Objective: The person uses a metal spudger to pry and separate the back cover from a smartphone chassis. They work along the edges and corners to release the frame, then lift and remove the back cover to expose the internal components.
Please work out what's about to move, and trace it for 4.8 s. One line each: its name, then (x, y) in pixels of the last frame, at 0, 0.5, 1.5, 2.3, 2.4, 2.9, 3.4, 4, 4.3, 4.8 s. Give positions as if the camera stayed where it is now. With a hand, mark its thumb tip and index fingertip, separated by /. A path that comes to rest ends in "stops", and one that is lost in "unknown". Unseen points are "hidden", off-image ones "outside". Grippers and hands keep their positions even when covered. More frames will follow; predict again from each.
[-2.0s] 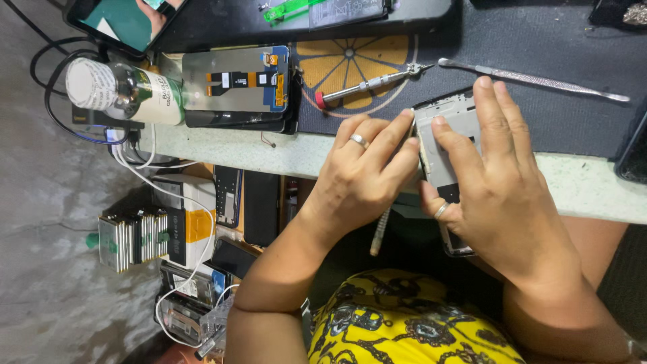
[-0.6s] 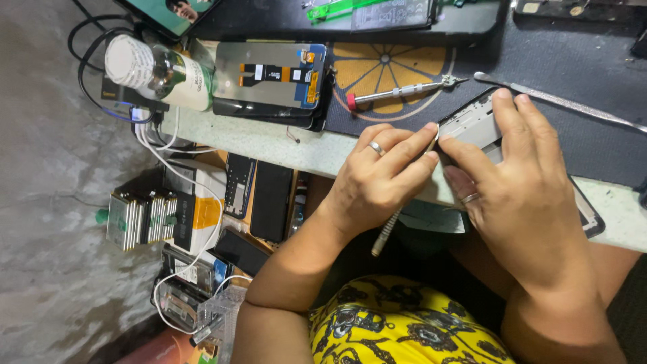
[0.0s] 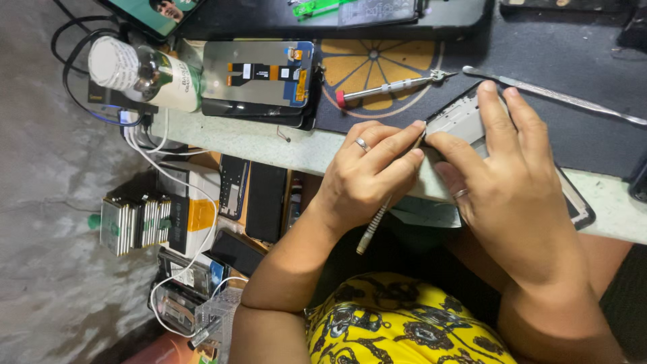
smartphone chassis frame: (497, 154) (498, 153) (504, 153) (508, 154) stops
metal craft knife with ribbed handle: (390, 194) (396, 191) (399, 153) (411, 131) (411, 129) (410, 129) (408, 128) (405, 130) (355, 138) (408, 115)
left hand: (416, 169)/(419, 149) (417, 167)/(420, 145) (427, 138)/(417, 127) (416, 120)/(417, 110) (414, 116)/(416, 107) (419, 115)/(415, 108) (421, 112)/(415, 104) (426, 112)/(408, 110) (397, 119)/(396, 123) (424, 115)/(417, 113)
right hand: (444, 169)/(435, 133) (443, 172)/(437, 143) (468, 184)/(438, 149) (461, 179)/(438, 151) (469, 183)/(440, 150) (472, 187)/(439, 153) (467, 186)/(439, 154) (467, 181)/(439, 150) (461, 174)/(441, 148) (458, 177)/(444, 153)

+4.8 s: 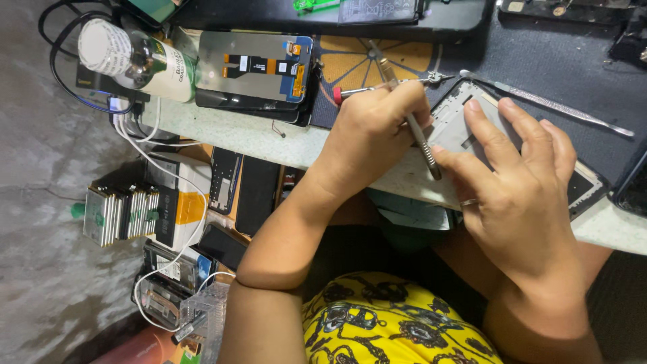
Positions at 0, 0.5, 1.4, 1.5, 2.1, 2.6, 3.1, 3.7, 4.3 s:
metal craft knife with ribbed handle: (406, 113) (451, 117) (372, 176) (364, 206) (350, 205) (350, 185) (364, 189) (371, 185) (386, 192)
left hand: (422, 114)/(415, 112) (456, 123)/(462, 101) (391, 172)/(392, 168) (380, 186)/(377, 188) (394, 211)/(399, 158) (394, 158)/(387, 141) (399, 161)/(401, 142) (409, 152)/(408, 139) (411, 151)/(412, 141)
right hand: (452, 177)/(440, 153) (458, 179)/(453, 146) (457, 177)/(440, 149) (453, 171)/(440, 143) (437, 153)/(425, 128) (437, 164)/(436, 127) (449, 163)/(427, 138) (433, 159)/(439, 131) (437, 158)/(431, 117)

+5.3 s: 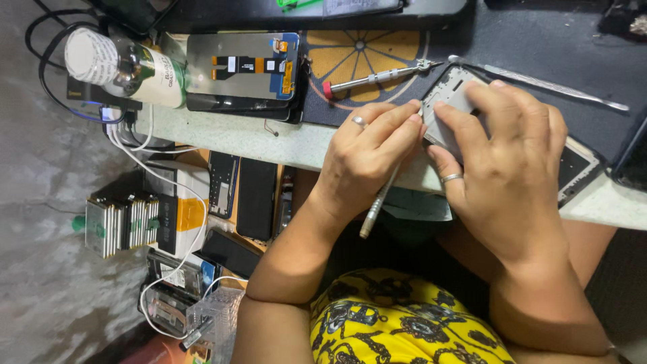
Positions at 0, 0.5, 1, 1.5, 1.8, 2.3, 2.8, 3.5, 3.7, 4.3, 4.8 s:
metal craft knife with ribbed handle: (392, 174) (398, 176) (403, 170) (400, 179) (399, 187) (397, 179) (400, 172) (395, 181) (390, 191) (396, 148) (387, 190)
left hand: (415, 142)/(419, 118) (422, 143)/(422, 119) (427, 133)/(429, 112) (421, 142)/(423, 118) (421, 145)/(421, 125) (423, 130)/(423, 118) (423, 127)/(424, 115) (415, 143)/(414, 128) (417, 140)/(416, 131) (433, 113)/(430, 108) (410, 143)/(408, 132)
right hand: (431, 152)/(438, 112) (439, 181)/(437, 142) (440, 179)/(440, 144) (439, 179)/(439, 144) (442, 180)/(439, 144) (442, 182)/(440, 144) (440, 181)/(440, 144) (440, 182)/(436, 145) (439, 182)/(437, 147) (443, 184)/(443, 149) (436, 196)/(441, 166)

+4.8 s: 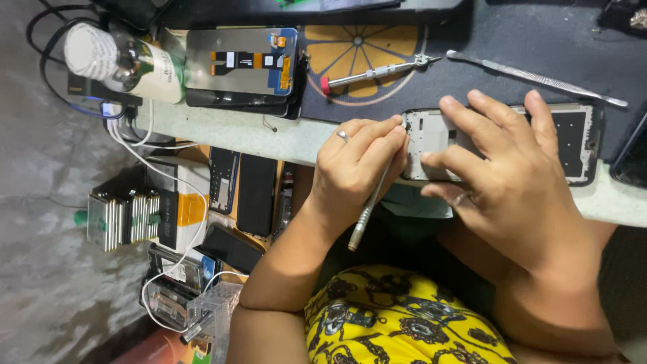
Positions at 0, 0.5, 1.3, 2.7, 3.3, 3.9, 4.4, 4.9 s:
metal craft knife with ribbed handle: (380, 184) (368, 184) (378, 187) (374, 182) (363, 174) (363, 179) stops
left hand: (404, 137)/(400, 126) (398, 140)/(393, 133) (403, 139)/(397, 129) (405, 134)/(400, 122) (402, 127)/(394, 123) (397, 135)/(394, 126) (395, 153)/(404, 126) (398, 144)/(401, 125)

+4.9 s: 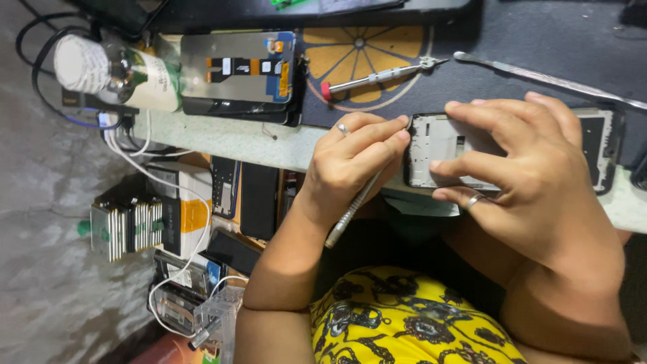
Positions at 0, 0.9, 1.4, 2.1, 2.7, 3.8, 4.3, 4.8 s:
smartphone chassis frame: (512, 151) (510, 147) (511, 146) (481, 152) (493, 121) stops
metal craft knife with ribbed handle: (369, 185) (412, 126) (409, 149) (330, 178) (330, 193) (368, 213) (364, 208) (358, 214)
left hand: (401, 148)/(404, 130) (419, 115)/(426, 108) (424, 142)/(421, 134) (357, 162)/(342, 155) (366, 166)/(359, 148) (381, 181)/(390, 160) (388, 173)/(393, 158) (377, 174)/(380, 162)
right hand: (440, 194)/(443, 170) (450, 193)/(456, 168) (443, 192)/(448, 165) (435, 198)/(415, 192) (420, 186)/(431, 135) (408, 178)/(420, 141) (408, 178)/(422, 142) (411, 178)/(425, 142)

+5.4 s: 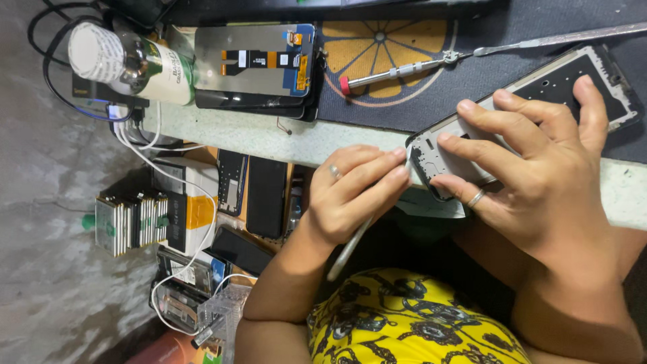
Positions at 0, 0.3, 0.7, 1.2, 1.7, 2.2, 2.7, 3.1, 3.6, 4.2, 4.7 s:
metal craft knife with ribbed handle: (370, 216) (374, 215) (368, 206) (368, 211) (383, 220) (399, 232) (398, 224) (372, 210) (369, 202) (364, 195) (363, 196)
left hand: (408, 176)/(402, 165) (398, 179)/(401, 165) (407, 164)/(401, 161) (407, 165)/(402, 161) (410, 178)/(412, 160) (410, 192)/(417, 167) (407, 188)/(414, 162) (400, 176)/(406, 162) (403, 173)/(409, 161) (403, 161)/(394, 156) (403, 162)/(396, 157)
right hand: (439, 178)/(453, 141) (438, 179)/(453, 140) (439, 181)/(455, 145) (438, 180)/(454, 144) (438, 178)/(454, 142) (437, 178)/(452, 143) (436, 180)/(452, 145) (436, 181)/(453, 147) (437, 180)/(455, 146) (436, 140)/(428, 141) (435, 134)/(438, 132)

